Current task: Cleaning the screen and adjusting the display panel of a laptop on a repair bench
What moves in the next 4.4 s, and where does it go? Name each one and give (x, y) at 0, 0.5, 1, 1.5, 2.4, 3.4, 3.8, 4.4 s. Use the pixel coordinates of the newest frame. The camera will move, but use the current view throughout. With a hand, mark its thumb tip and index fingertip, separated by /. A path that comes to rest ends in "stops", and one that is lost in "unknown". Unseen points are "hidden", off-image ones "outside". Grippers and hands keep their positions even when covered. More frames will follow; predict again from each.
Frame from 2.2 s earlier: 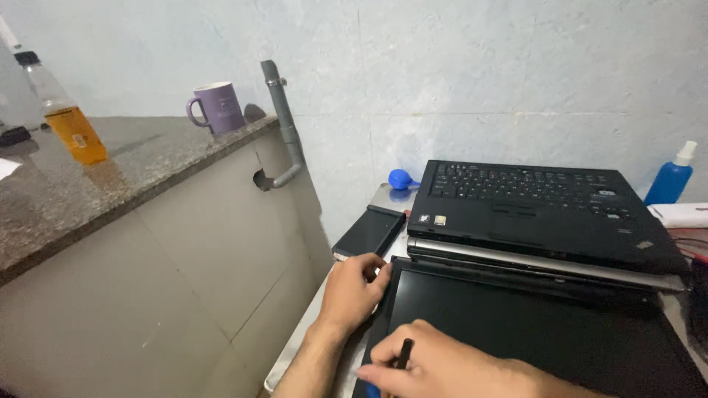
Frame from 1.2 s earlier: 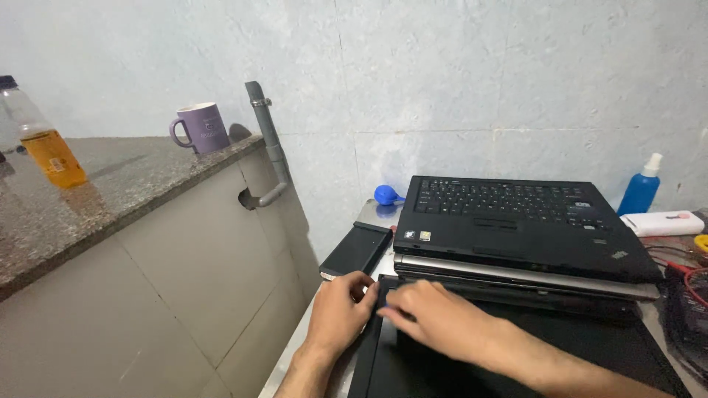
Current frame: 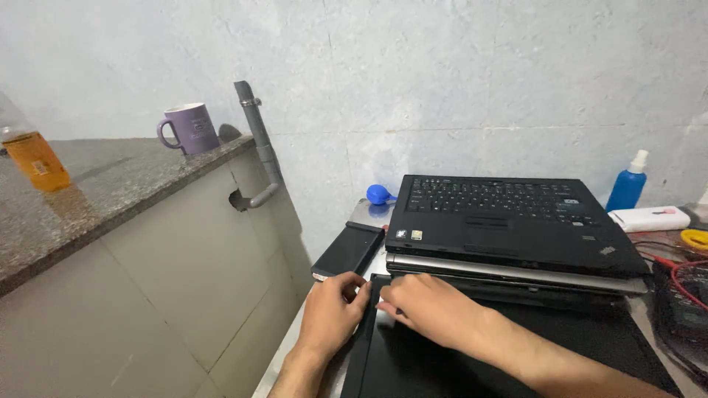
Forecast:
small brush with blue bristles and black handle: (407, 374) (413, 375) (414, 295) (425, 392) (408, 291) (433, 322) (434, 347) (436, 393)
right hand: (379, 309)/(399, 311) outside (393, 288)/(422, 296) (390, 397)/(445, 392) (391, 289)/(416, 297) (408, 313)/(427, 329) (413, 314)/(432, 320) (400, 387)/outside

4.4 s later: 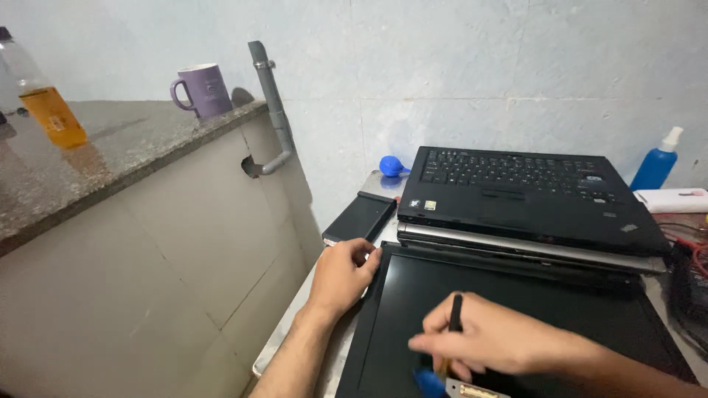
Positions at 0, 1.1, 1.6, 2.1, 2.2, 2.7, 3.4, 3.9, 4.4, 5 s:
small brush with blue bristles and black handle: (445, 352) (470, 339) (446, 250) (483, 355) (498, 349) (461, 265) (507, 353) (473, 269) (479, 326) (485, 319)
right hand: (410, 344)/(445, 370) (418, 360)/(475, 368) (433, 260)/(456, 266) (437, 323)/(478, 377) (435, 337)/(491, 377) (437, 248)/(458, 273) (446, 360)/(502, 364) (447, 254)/(468, 281) (452, 316)/(486, 344) (451, 294)/(475, 327)

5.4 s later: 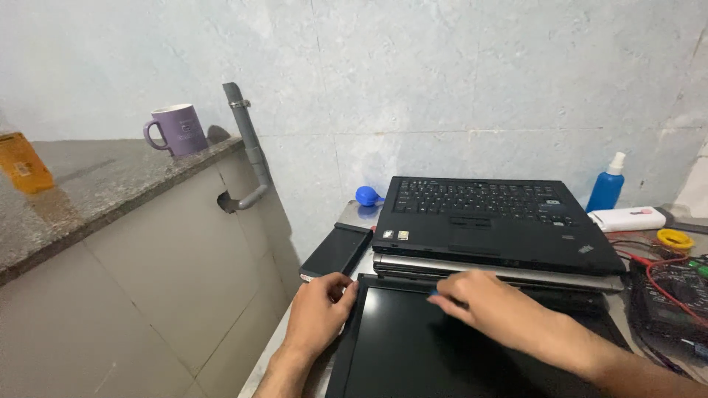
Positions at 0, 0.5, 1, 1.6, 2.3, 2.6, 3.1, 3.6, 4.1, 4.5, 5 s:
small brush with blue bristles and black handle: (440, 296) (531, 397) (473, 323) (485, 382) (480, 294) (462, 309) (536, 397) (472, 293) outside (505, 345) (492, 348)
right hand: (429, 301)/(460, 312) outside (450, 308)/(468, 332) (461, 374)/outside (456, 284)/(469, 305) (454, 317)/(482, 330) outside (459, 288)/(487, 303) outside (479, 329)/(499, 359) (480, 346)/(509, 356)

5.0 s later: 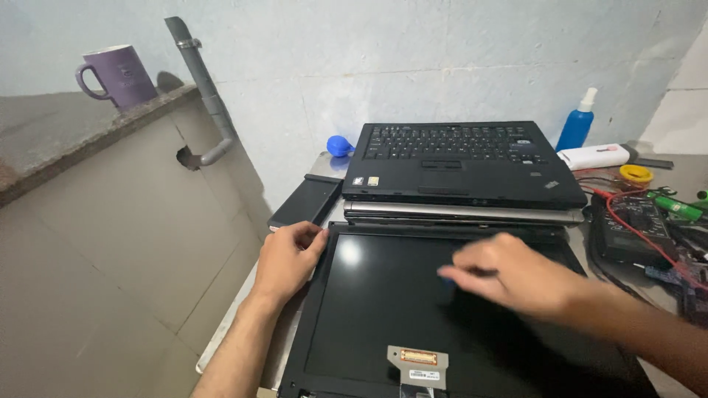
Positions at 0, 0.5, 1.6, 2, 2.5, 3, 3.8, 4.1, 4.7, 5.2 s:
small brush with blue bristles and black handle: (456, 280) (496, 329) (523, 314) (478, 233) (580, 351) (496, 241) (558, 316) (504, 234) (512, 241) (520, 247)
right hand: (444, 278)/(471, 286) (453, 310)/(488, 343) (473, 330)/(518, 347) (456, 227)/(479, 240) (510, 370)/(556, 367) (468, 230)/(487, 254) (503, 333)/(540, 351) (480, 225)/(498, 242) unknown

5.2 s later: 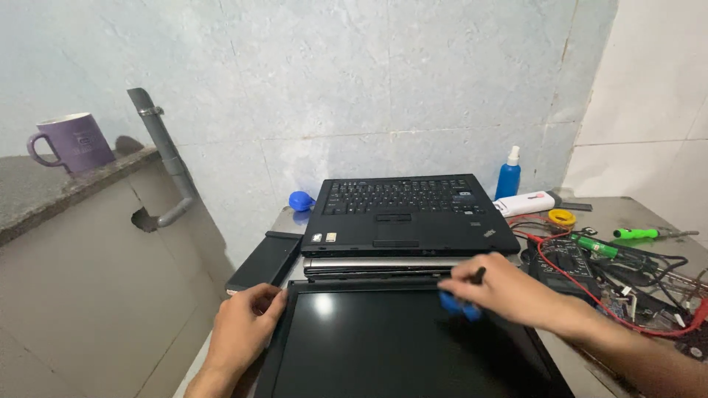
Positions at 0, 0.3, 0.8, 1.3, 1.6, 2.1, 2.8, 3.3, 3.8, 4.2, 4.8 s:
small brush with blue bristles and black handle: (465, 295) (444, 285) (533, 392) (460, 290) (464, 306) (526, 393) (486, 321) (528, 385) (469, 287) (563, 389) (495, 288)
right hand: (438, 288)/(466, 305) (436, 293)/(467, 300) outside (450, 289)/(474, 295) (461, 317)/(477, 321) (494, 394)/outside (470, 328)/(503, 336) outside (464, 298)/(489, 306) outside (471, 289)/(503, 297)

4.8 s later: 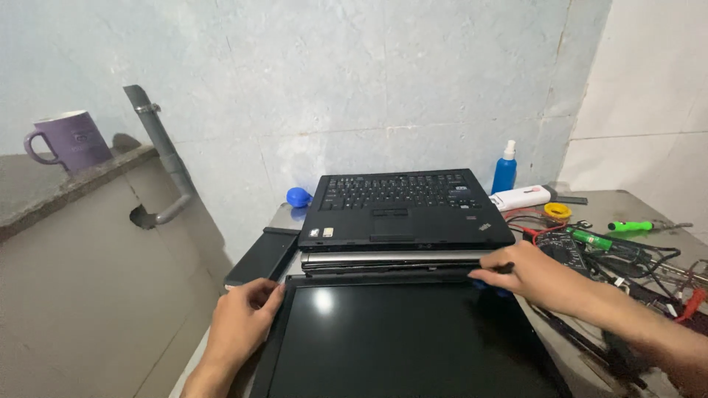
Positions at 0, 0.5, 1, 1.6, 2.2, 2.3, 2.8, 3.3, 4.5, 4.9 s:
small brush with blue bristles and black handle: (492, 279) (509, 319) (591, 376) (482, 282) (552, 364) (539, 357) (520, 336) hidden outside outside
left hand: (283, 288)/(283, 298) (282, 289)/(284, 298) (282, 289)/(285, 300) (283, 289)/(283, 298) (284, 288)/(286, 301) (284, 288)/(285, 301) (267, 261)/(264, 289) (525, 347)/(476, 396) outside (331, 378)/(323, 382)
right hand: (469, 279)/(500, 287) (484, 324)/(522, 328) (529, 391)/outside (472, 291)/(496, 298) (509, 389)/outside (508, 369)/(519, 391) (485, 337)/(526, 345) (496, 375)/(497, 371) outside/(564, 384) outside/(563, 379)

